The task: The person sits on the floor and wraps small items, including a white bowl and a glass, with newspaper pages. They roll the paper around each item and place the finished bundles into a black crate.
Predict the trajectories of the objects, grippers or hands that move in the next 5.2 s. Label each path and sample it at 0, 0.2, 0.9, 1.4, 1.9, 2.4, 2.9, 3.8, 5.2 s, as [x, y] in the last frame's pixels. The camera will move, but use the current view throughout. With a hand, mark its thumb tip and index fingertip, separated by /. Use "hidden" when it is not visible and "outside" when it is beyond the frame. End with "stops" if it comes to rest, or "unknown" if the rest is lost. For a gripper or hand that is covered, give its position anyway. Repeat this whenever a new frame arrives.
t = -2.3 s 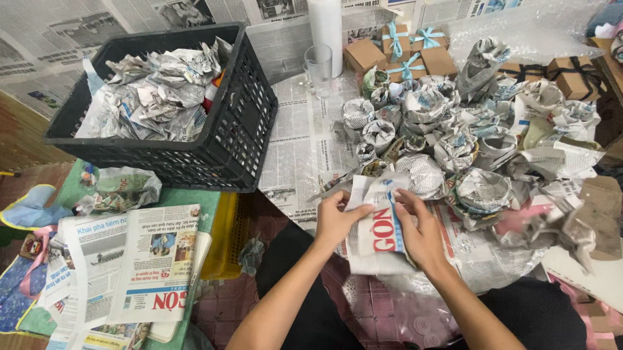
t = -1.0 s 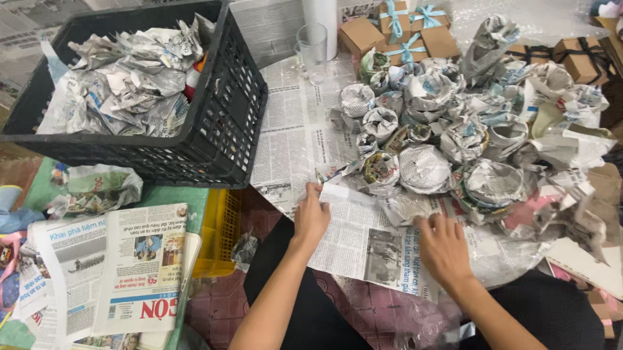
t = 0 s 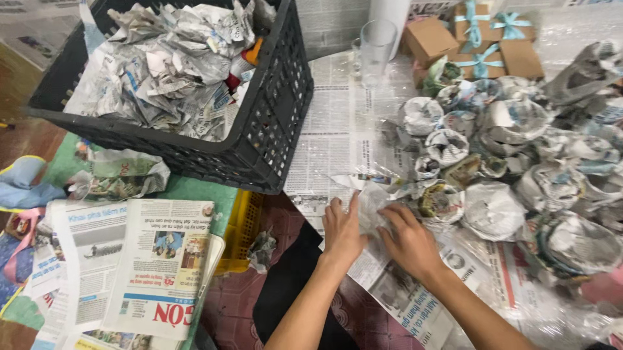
newspaper sheet with red masthead: [399, 267] [397, 265] [351, 188] [346, 179] [356, 197] [395, 241] [470, 255] [433, 274] [440, 266]
small clear glass: [356, 58] [356, 58] [356, 58] [350, 50] [344, 92] [470, 287] [487, 290] [467, 279] [433, 295]
left hand: [369, 240]/[354, 193] [360, 222]/[346, 202] [299, 150]/[305, 152] [298, 152]/[302, 158] [310, 147]/[316, 144] [396, 189]/[405, 189] [503, 229]/[500, 213] [390, 269]/[393, 269] [413, 281]/[415, 265]
right hand: [381, 230]/[381, 211] [373, 219]/[373, 201] [335, 77]/[356, 49] [345, 65]/[348, 53] [336, 76]/[352, 72] [456, 301]/[463, 285] [491, 311]/[504, 296] [465, 303]/[466, 274] [438, 327]/[429, 293]

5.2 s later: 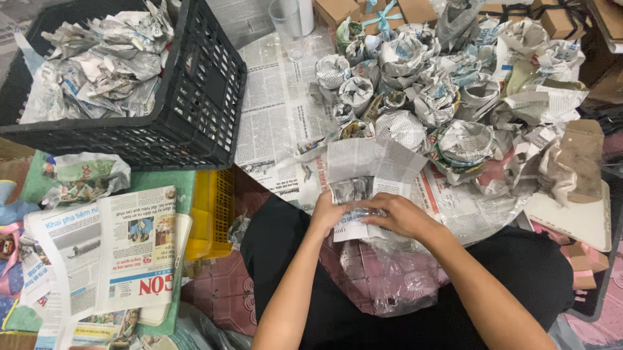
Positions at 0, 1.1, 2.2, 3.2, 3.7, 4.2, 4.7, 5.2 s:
newspaper sheet with red masthead: [365, 185] [360, 199] [371, 202] [364, 204] [363, 202] [365, 190] [375, 201] [364, 192]
left hand: [352, 207]/[353, 195] [337, 204]/[318, 177] [364, 226]/[340, 185] [357, 209]/[336, 192] [350, 204]/[336, 209] [362, 208]/[356, 204] [360, 209]/[357, 203] [361, 205]/[339, 175]
right hand: [363, 225]/[355, 205] [364, 227]/[358, 208] [382, 220]/[378, 205] [373, 220]/[372, 206] [372, 212]/[373, 205] [371, 214]/[370, 208] [409, 218]/[408, 212] [396, 203]/[390, 198]

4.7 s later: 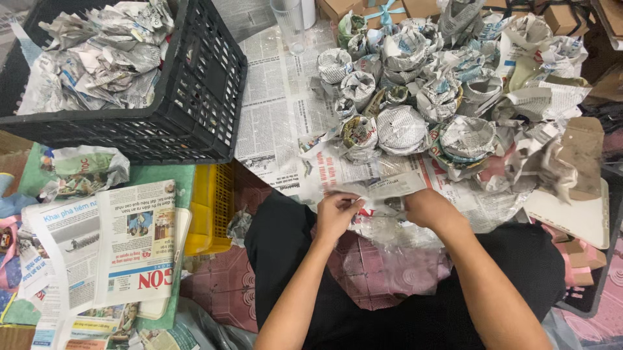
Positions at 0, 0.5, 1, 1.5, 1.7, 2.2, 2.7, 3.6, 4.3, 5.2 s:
newspaper sheet with red masthead: [375, 196] [364, 187] [367, 191] [373, 195] [371, 195] [371, 176] [372, 188] [371, 186] [371, 183] [368, 179]
left hand: [360, 204]/[357, 198] [361, 200]/[339, 170] [363, 192]/[349, 192] [367, 211]/[361, 192] [367, 217]/[365, 194] [359, 218]/[364, 193] [354, 210]/[363, 198] [368, 224]/[366, 205] [365, 206]/[366, 191] [360, 193]/[363, 190]
right hand: [409, 214]/[408, 208] [397, 199]/[390, 193] [385, 205]/[385, 192] [397, 213]/[392, 202] [396, 210]/[390, 196] [391, 204]/[390, 197] [390, 203]/[386, 198] [389, 217]/[389, 199] [386, 199]/[385, 187] [390, 200]/[380, 188]

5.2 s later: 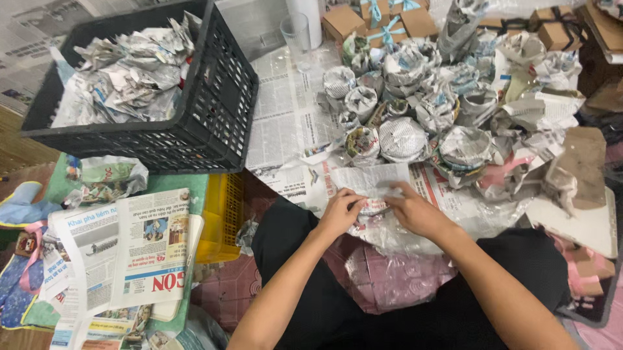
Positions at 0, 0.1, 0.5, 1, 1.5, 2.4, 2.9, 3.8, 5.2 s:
newspaper sheet with red masthead: [371, 190] [371, 191] [372, 192] [369, 188] [367, 188] [373, 191] [378, 188] [383, 193] [380, 194]
left hand: [364, 203]/[366, 200] [364, 201]/[365, 198] [362, 199]/[363, 195] [364, 202]/[359, 193] [350, 207]/[336, 183] [357, 208]/[345, 188] [362, 209]/[358, 187] [370, 214]/[371, 200] [374, 209]/[377, 204]
right hand: [392, 209]/[383, 197] [396, 219]/[386, 190] [400, 226]/[408, 189] [382, 212]/[382, 190] [394, 214]/[372, 192] [395, 217]/[371, 193] [385, 212]/[370, 193] [401, 209]/[405, 194] [389, 192]/[388, 187]

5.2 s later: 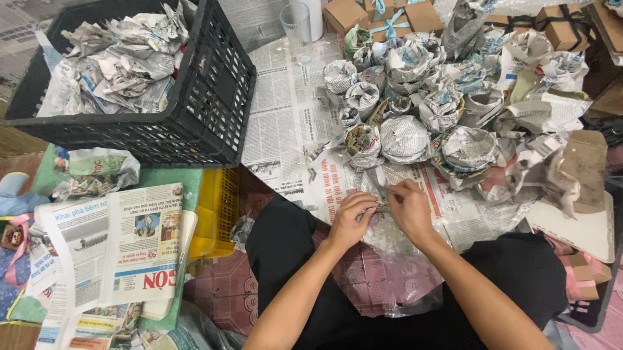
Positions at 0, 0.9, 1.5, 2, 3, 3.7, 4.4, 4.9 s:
newspaper sheet with red masthead: [380, 194] [374, 199] [376, 198] [375, 200] [371, 198] [371, 194] [369, 91] [375, 108]
left hand: [373, 210]/[376, 205] [367, 194]/[364, 177] [369, 192]/[368, 185] [373, 208]/[372, 195] [375, 204]/[371, 195] [375, 201]/[373, 194] [382, 99]/[370, 80] [373, 115]/[379, 87]
right hand: [389, 193]/[388, 187] [378, 208]/[377, 190] [384, 199]/[381, 192] [381, 199]/[385, 189] [384, 196]/[381, 193] [383, 198]/[385, 190] [383, 109]/[386, 90] [385, 120]/[384, 101]

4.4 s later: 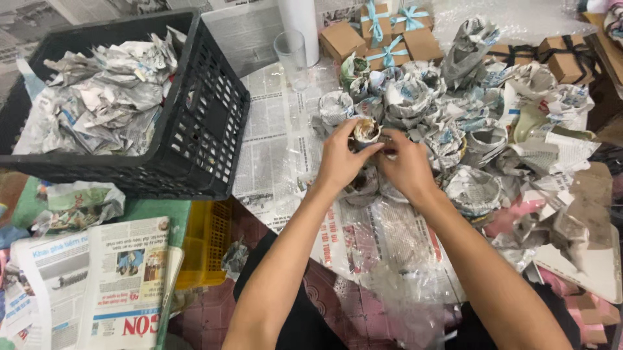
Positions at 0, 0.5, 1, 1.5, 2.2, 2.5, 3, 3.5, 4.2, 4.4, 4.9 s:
newspaper sheet with red masthead: [366, 132] [372, 146] [369, 146] [358, 134] [358, 134] [358, 134] [358, 134] [358, 134] [358, 134] [358, 134] hidden
folded newspaper piece with blue headline: hidden hidden hidden hidden [171, 141] [178, 147] [113, 106] [130, 111] [259, 136] [302, 154] [332, 191]
left hand: [379, 146]/[367, 126] [370, 156]/[376, 129] [369, 163]/[362, 131] [150, 154]/[141, 143] [94, 118]/[89, 96] [94, 126]/[90, 102] [80, 106]/[53, 95] [103, 114]/[78, 96] [224, 146]/[228, 149] [269, 157]/[269, 164] [311, 193]/[314, 186]
right hand: [380, 153]/[384, 133] [383, 161]/[381, 141] [380, 151]/[375, 129] [193, 155]/[183, 135] [172, 136]/[164, 127] [172, 148]/[172, 131] [114, 90]/[118, 77] [121, 79]/[127, 73] [276, 157]/[277, 147] [318, 171]/[318, 162] [343, 184]/[344, 183]

